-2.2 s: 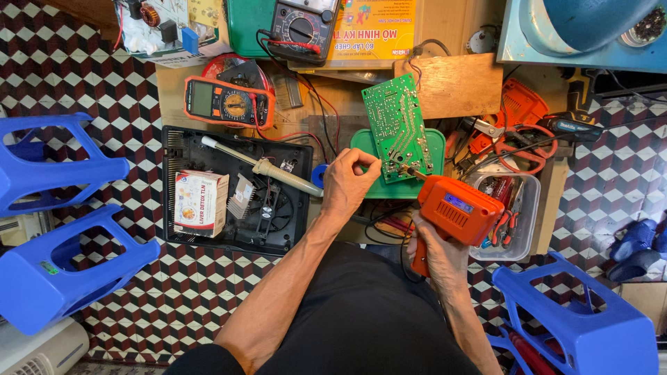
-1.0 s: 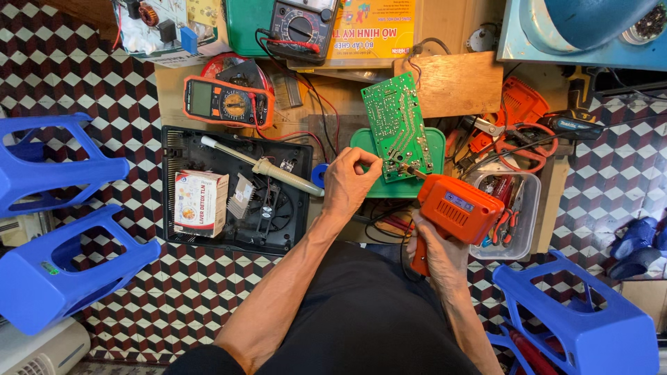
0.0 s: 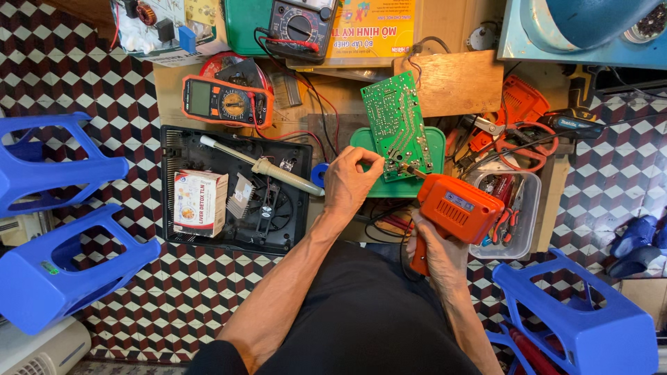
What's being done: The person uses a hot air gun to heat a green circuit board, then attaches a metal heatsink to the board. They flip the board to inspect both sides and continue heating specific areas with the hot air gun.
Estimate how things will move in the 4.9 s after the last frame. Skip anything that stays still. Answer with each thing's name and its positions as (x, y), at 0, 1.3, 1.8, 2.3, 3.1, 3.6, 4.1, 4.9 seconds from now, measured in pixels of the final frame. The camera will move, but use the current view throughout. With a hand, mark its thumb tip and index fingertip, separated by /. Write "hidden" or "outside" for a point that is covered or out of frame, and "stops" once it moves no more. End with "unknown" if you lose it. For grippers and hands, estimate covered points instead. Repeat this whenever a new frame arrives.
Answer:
orange soldering gun: (456, 209) (470, 217) (472, 218) (464, 219) (461, 219) stops
thin solder wire strand: (389, 161) (372, 148) (378, 161) (381, 162) (387, 164) stops
left hand: (380, 162)/(374, 163) (367, 156)/(365, 155) (365, 169)/(368, 158) (372, 168)/(369, 166) (379, 167)/(371, 169) stops
right hand: (416, 219)/(419, 216) (427, 220)/(428, 213) (430, 221)/(430, 211) (423, 223)/(425, 218) stops

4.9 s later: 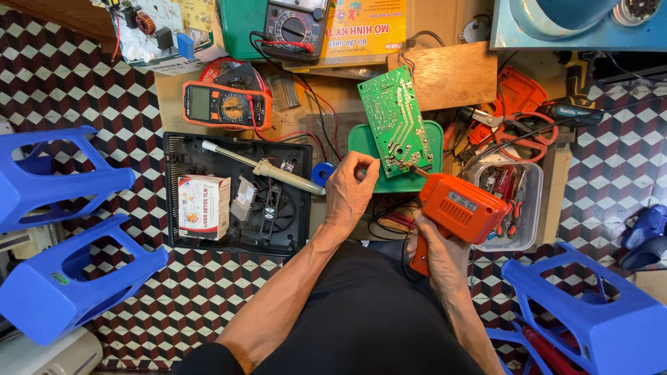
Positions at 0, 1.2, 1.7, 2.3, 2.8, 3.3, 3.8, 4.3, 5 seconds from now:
orange soldering gun: (460, 209) (460, 208) (459, 208) (459, 207) (459, 207) (463, 209) (593, 194) outside outside
thin solder wire strand: (385, 160) (386, 160) (385, 160) (386, 159) (387, 160) (385, 157) (365, 165) (333, 160) (364, 162)
left hand: (377, 163)/(371, 167) (377, 164)/(370, 166) (379, 162)/(370, 166) (379, 162)/(371, 164) (381, 163)/(373, 167) (378, 162)/(371, 163) (360, 174)/(358, 165) (329, 168)/(325, 156) (352, 171)/(353, 161)
right hand: (420, 217)/(421, 215) (419, 216)/(420, 216) (418, 216)/(420, 214) (418, 214)/(419, 214) (418, 215)/(419, 214) (421, 214)/(419, 216) (540, 181)/(537, 176) (645, 104)/(633, 107) (644, 103)/(628, 106)

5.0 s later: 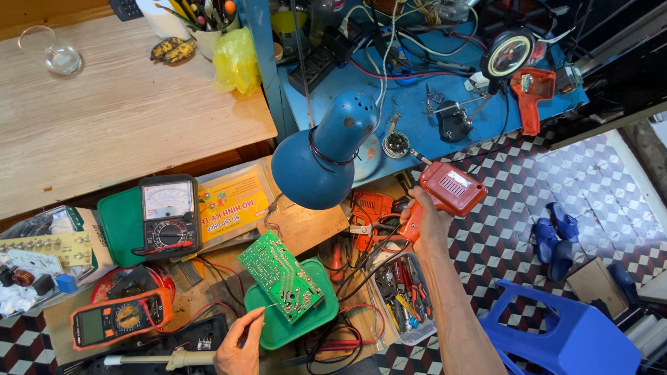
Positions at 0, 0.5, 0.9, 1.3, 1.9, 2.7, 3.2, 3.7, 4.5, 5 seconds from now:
orange soldering gun: (449, 191) (440, 186) (407, 268) (357, 316) (349, 316) stops
thin solder wire strand: (270, 306) (267, 306) (271, 299) (277, 298) (277, 296) (280, 297) stops
left hand: (262, 320)/(260, 310) (262, 319)/(264, 313) (264, 309)/(264, 306) (271, 305)/(268, 305) (271, 304)/(270, 305) (274, 305)/(273, 305) stops
right hand: (416, 189)/(414, 192) (408, 185)/(405, 189) (372, 282)/(375, 276) (328, 337)/(330, 329) (321, 340)/(327, 329) (323, 337)/(327, 333) (322, 338)/(328, 329) (321, 339)/(327, 335) stops

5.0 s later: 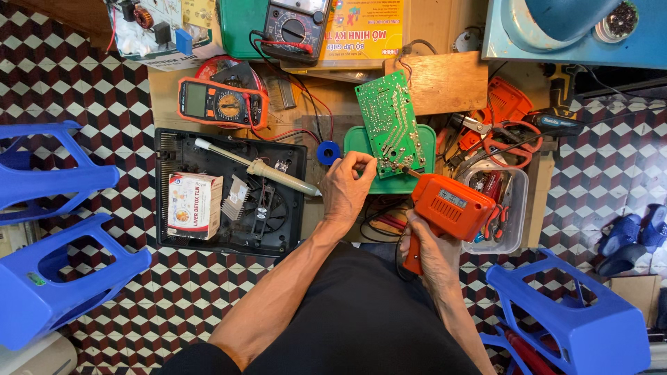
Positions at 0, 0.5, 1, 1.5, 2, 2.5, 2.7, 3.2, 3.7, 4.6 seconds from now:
orange soldering gun: (451, 209) (450, 209) (450, 209) (460, 214) (471, 218) (476, 214) (473, 214) (462, 211) (459, 207) (454, 202)
thin solder wire strand: (381, 159) (383, 160) (383, 161) (374, 156) (376, 160) (356, 131) (359, 137) (375, 153) (378, 152) (380, 152)
left hand: (374, 164)/(368, 165) (376, 164)/(368, 165) (376, 164)/(369, 167) (368, 162)/(365, 161) (369, 166)/(366, 163) (347, 140)/(346, 134) (349, 144)/(346, 138) (368, 159)/(365, 158) (370, 158)/(366, 158) (373, 156)/(367, 156)
right hand: (411, 216)/(412, 215) (411, 216)/(412, 215) (410, 216)/(412, 214) (418, 216)/(419, 212) (430, 221)/(427, 213) (432, 215)/(431, 207) (432, 217)/(431, 209) (421, 216)/(421, 211) (418, 213)/(418, 211) (413, 211)/(415, 206)

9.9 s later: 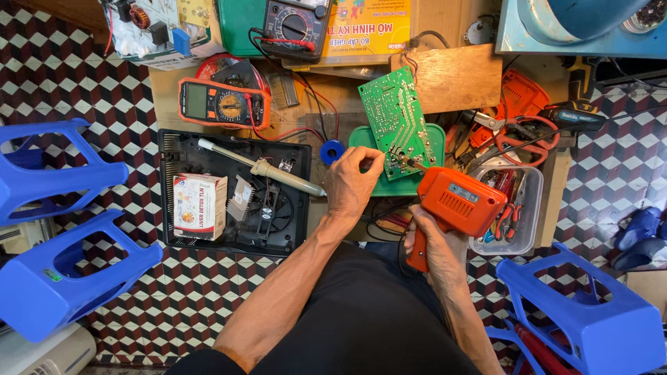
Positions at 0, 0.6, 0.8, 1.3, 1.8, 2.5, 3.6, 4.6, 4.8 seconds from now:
orange soldering gun: (459, 203) (459, 203) (458, 203) (463, 208) (500, 233) (500, 209) (492, 215) stops
green circuit board: (397, 123) (397, 123) (397, 123) (397, 123) (397, 123) (397, 123) (397, 123) (461, 73) (467, 73)
thin solder wire strand: (389, 152) (390, 153) (390, 153) (388, 152) (314, 155) hidden hidden hidden hidden
left hand: (381, 157)/(375, 159) (383, 157)/(376, 157) (383, 157)/(376, 157) (383, 156)/(376, 153) (303, 148)/(292, 136) (316, 195)/(295, 172) (362, 152)/(362, 148) (442, 86)/(443, 81) (445, 85)/(446, 80)
right hand: (416, 210)/(416, 210) (416, 211)/(414, 209) (416, 211)/(412, 210) (423, 213)/(417, 208) (470, 233)/(456, 229) (515, 205)/(483, 196) (442, 154)/(438, 148) (504, 72)/(491, 69) (515, 62)/(503, 62)

